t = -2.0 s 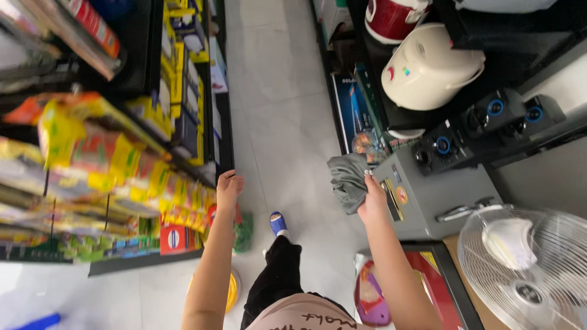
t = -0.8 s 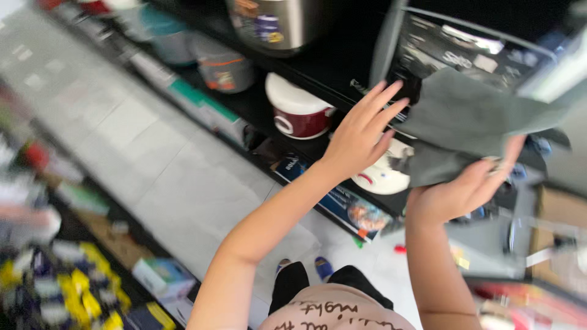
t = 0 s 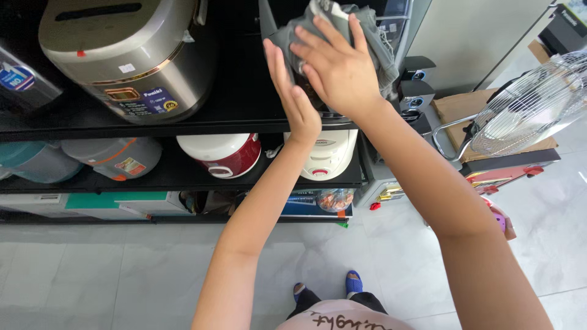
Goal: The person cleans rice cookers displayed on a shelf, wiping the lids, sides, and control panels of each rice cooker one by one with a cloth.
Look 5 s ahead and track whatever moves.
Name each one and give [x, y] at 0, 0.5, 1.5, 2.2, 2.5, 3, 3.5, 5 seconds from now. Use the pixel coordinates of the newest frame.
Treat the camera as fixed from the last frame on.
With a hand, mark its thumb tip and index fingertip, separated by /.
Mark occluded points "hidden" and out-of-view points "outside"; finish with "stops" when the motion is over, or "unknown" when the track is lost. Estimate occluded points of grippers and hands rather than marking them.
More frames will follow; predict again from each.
grey cleaning cloth: [344, 46] [383, 77] outside [428, 27] [402, 118] [395, 30] [333, 27] [416, 58]
left hand: [298, 84]/[275, 49] [351, 67]/[352, 30] [359, 62]/[328, 24] [355, 76]/[353, 37] [353, 77]/[351, 35] [336, 77]/[309, 37] [321, 34]/[311, 4] [380, 63]/[399, 20]
right hand: [309, 67]/[300, 45] [361, 84]/[362, 57] outside [443, 8]/outside [408, 108]/[417, 88] [321, 7]/outside [287, 52]/[288, 31] [436, 31]/[438, 1]

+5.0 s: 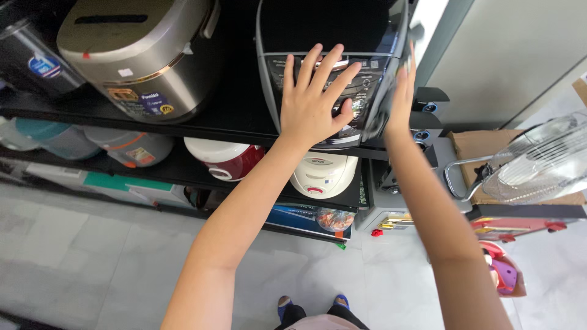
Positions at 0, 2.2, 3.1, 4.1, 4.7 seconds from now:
grey cleaning cloth: [390, 92] hidden [247, 12] [181, 46] [238, 86]
left hand: [347, 101]/[358, 64] [154, 63]/[145, 37] [142, 59]/[142, 40] [95, 42]/[97, 7] [120, 46]/[158, 24]

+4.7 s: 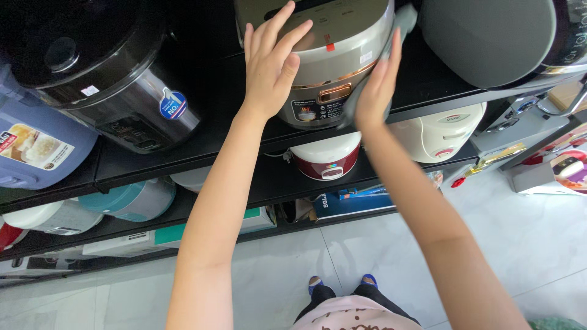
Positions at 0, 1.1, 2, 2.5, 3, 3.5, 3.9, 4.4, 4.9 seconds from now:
grey cleaning cloth: [378, 73] [302, 100] [379, 50] [374, 99] [368, 71] [361, 60] [326, 28] [240, 21] outside
left hand: [296, 59]/[309, 24] [230, 37]/[277, 7] [286, 54]/[284, 39] [283, 57]/[281, 41] [273, 57]/[270, 40] [280, 38]/[277, 20] [307, 63]/[311, 20] [176, 38]/outside [177, 41]/outside
right hand: [376, 64]/[391, 34] [279, 116]/[267, 98] [369, 60]/[373, 31] [387, 64]/[380, 41] [378, 35]/[374, 11] [348, 64]/[362, 32] [326, 48]/[320, 19] outside outside

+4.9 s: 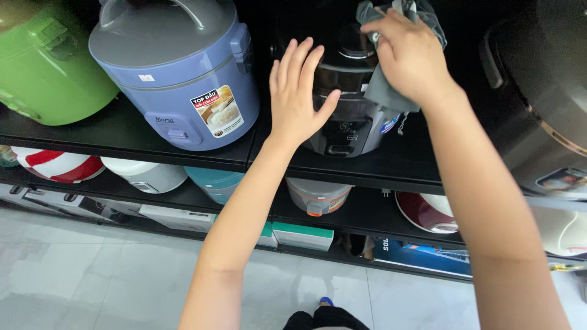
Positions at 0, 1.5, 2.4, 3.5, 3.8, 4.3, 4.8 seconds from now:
grey cleaning cloth: [399, 60] [429, 38] [411, 60] [377, 67] [368, 69] [441, 102] [426, 91]
left hand: [338, 90]/[318, 46] [386, 73]/[392, 24] [360, 81]/[349, 0] [291, 87]/[274, 43] [293, 54]/[300, 15] [328, 65]/[333, 28] [330, 88]/[336, 30]
right hand: [389, 37]/[370, 30] [423, 39]/[415, 19] [398, 70]/[392, 50] unknown

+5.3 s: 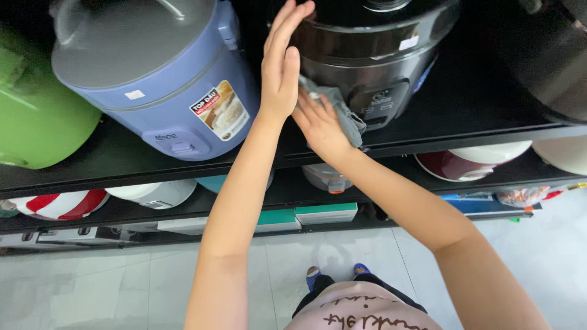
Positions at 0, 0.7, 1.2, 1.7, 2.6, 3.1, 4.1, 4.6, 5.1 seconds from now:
grey cleaning cloth: [335, 110] [406, 137] [408, 133] [355, 128] [362, 121] [361, 124] [253, 12] [199, 38] [178, 33]
left hand: [292, 50]/[302, 10] [305, 51]/[306, 20] [306, 50]/[305, 18] [304, 49]/[298, 17] [292, 57]/[283, 23] [300, 45]/[293, 10] [174, 88]/[135, 50] [156, 83]/[137, 53] [123, 116]/[131, 75]
right hand: [306, 120]/[294, 101] [384, 159]/[367, 145] [405, 129]/[403, 111] [339, 140]/[323, 127] [349, 134]/[346, 121] [357, 137]/[349, 124] [191, 10]/outside [149, 53]/[137, 38] [126, 63]/[117, 50]

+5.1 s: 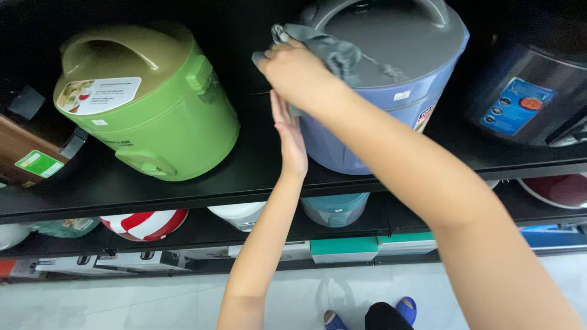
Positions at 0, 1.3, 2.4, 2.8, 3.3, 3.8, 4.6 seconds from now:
grey cleaning cloth: [321, 57] [432, 143] [378, 167] [439, 166] [412, 131] [424, 110] [382, 61]
left hand: [276, 124]/[270, 92] [352, 96]/[349, 69] [340, 77]/[354, 55] unknown
right hand: [273, 82]/[265, 71] [457, 112]/[457, 93] [361, 183]/[346, 168] [418, 181]/[406, 168] [395, 144]/[391, 128] [400, 123]/[396, 106] [330, 62]/[328, 41]

